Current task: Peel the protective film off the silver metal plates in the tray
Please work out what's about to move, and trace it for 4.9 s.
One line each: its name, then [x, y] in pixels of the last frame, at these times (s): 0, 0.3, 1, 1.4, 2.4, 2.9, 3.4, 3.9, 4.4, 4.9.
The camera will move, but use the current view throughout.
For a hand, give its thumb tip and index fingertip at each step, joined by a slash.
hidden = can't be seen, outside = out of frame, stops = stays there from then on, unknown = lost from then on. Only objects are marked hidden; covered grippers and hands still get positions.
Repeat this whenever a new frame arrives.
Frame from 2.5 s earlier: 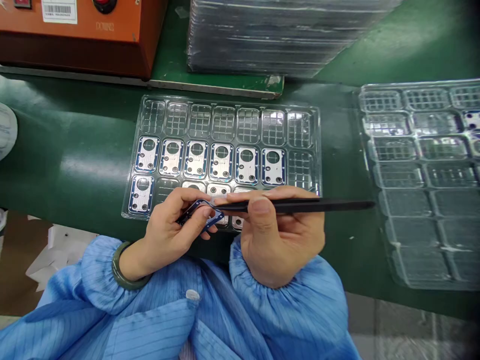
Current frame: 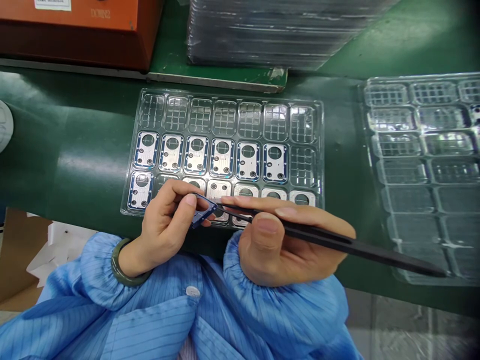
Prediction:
long black tweezers: [324, 237] [318, 241] [315, 238] [315, 242] [315, 242] [303, 215] [290, 199] [289, 197] [294, 205] [303, 216]
left hand: [195, 196]/[202, 197] [192, 194]/[197, 193] [194, 197]/[199, 193] [193, 197]/[199, 192] [194, 196]/[201, 192] [196, 198]/[202, 194] [198, 205]/[208, 196] [200, 208]/[214, 197] stops
right hand: [254, 211]/[283, 206] [245, 212]/[282, 208] [242, 209]/[277, 203] [238, 210]/[277, 206] [241, 211]/[279, 207] [254, 200]/[280, 196] [255, 190]/[269, 190] [257, 191]/[265, 193] [260, 195]/[277, 194] [253, 201]/[273, 197]

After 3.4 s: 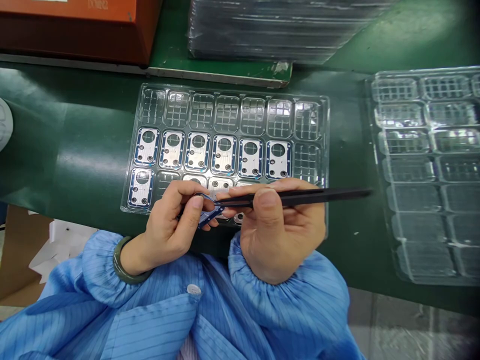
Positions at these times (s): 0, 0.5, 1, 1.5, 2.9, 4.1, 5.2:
long black tweezers: [294, 197] [293, 195] [298, 203] [308, 215] [323, 244] [292, 207] [297, 214]
right hand: [257, 188]/[272, 188] [260, 188]/[267, 191] [263, 193]/[280, 191] [255, 199]/[277, 195] [244, 211]/[292, 208] [260, 192]/[273, 194] [260, 194]/[276, 198]

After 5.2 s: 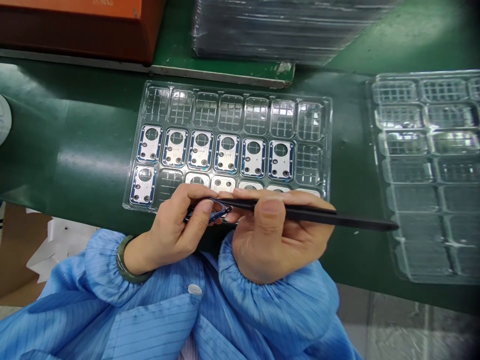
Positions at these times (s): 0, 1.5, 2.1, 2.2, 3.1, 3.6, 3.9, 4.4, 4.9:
long black tweezers: [305, 213] [315, 257] [311, 281] [318, 263] [301, 214] [296, 210] [296, 211] [298, 209] [289, 200]
left hand: [209, 208]/[218, 196] [206, 204]/[214, 198] [205, 198]/[206, 205] [205, 198]/[205, 203] [199, 196]/[204, 193] [200, 195]/[204, 198] [202, 197]/[204, 201] [202, 197]/[204, 201] [201, 202]/[206, 202]
right hand: [266, 194]/[283, 197] [227, 213]/[290, 216] [221, 222]/[260, 224] [232, 217]/[274, 213] [259, 198]/[280, 194] [260, 194]/[275, 193] [258, 196]/[276, 194] [257, 195]/[273, 193] [260, 187]/[267, 191]

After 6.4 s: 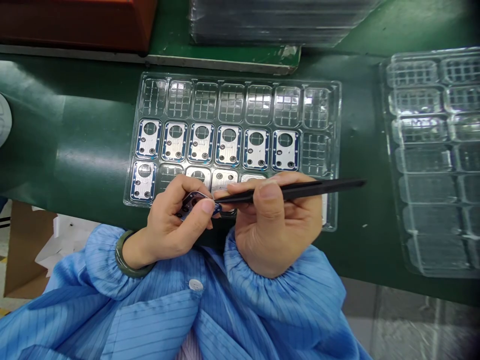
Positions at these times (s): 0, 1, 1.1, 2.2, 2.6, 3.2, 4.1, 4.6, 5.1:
long black tweezers: [291, 191] [321, 217] [321, 217] [315, 212] [316, 213] [318, 216] [324, 231] [311, 211] [301, 199]
right hand: [261, 181]/[270, 184] [271, 193]/[293, 194] [275, 195]/[296, 196] [270, 190]/[286, 193] [265, 193]/[287, 192] [266, 196]/[291, 195] [253, 201]/[288, 198] [260, 190]/[278, 190] [258, 184]/[276, 186]

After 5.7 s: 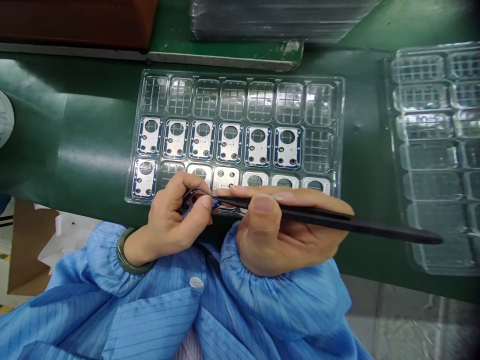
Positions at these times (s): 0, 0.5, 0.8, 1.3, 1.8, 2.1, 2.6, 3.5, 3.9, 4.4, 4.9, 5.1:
long black tweezers: [323, 218] [318, 210] [314, 204] [318, 208] [307, 195] [298, 188] [301, 190] [314, 194] [319, 198] [326, 204] [317, 217] [313, 220]
left hand: [211, 201]/[209, 197] [212, 200]/[209, 195] [210, 202]/[211, 195] [210, 202]/[212, 197] [210, 203]/[211, 196] [207, 197]/[212, 192] [208, 195]/[213, 193] [207, 194]/[213, 193] [208, 193]/[214, 193] [207, 194]/[213, 191] [208, 197]/[214, 190] [209, 196]/[219, 191]
right hand: [260, 190]/[280, 191] [262, 188]/[284, 189] [264, 185]/[283, 186] [265, 188]/[286, 189] [266, 180]/[282, 180] [267, 175]/[278, 178] [262, 175]/[279, 178] [264, 177]/[286, 180] [264, 179]/[285, 182] [279, 185]/[299, 185] [251, 199]/[285, 192] [244, 202]/[278, 192]

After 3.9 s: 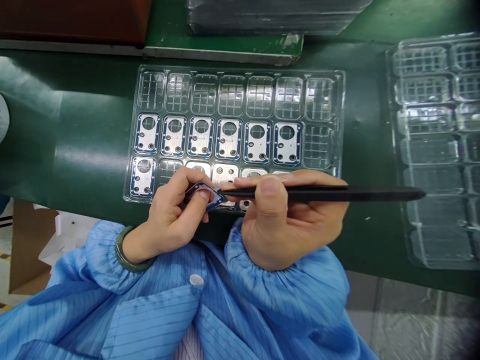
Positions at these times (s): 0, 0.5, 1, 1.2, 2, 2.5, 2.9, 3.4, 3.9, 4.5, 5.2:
silver metal plate with blue edging: [203, 196] [202, 196] [204, 197] [205, 198] [201, 197] [202, 197] [202, 195] [194, 183] [184, 178] [191, 182] [182, 180]
long black tweezers: [319, 193] [327, 199] [316, 212] [312, 216] [304, 217] [300, 217] [289, 231] [329, 238] [198, 228] [204, 218] [220, 225]
left hand: [207, 191]/[213, 190] [206, 191]/[211, 188] [207, 194]/[213, 187] [208, 194]/[218, 188] [197, 185]/[213, 184] [198, 184]/[214, 183] [198, 183]/[213, 182] [184, 168]/[197, 162] [152, 145]/[189, 148] [175, 161]/[201, 155] [163, 152]/[191, 152]
right hand: [263, 175]/[284, 177] [278, 180]/[299, 180] [249, 195]/[284, 187] [243, 198]/[277, 187] [236, 200]/[270, 189] [227, 195]/[264, 185] [216, 198]/[242, 194] [288, 199]/[267, 196] [201, 205]/[189, 202] [198, 199]/[201, 197] [201, 209]/[203, 199]

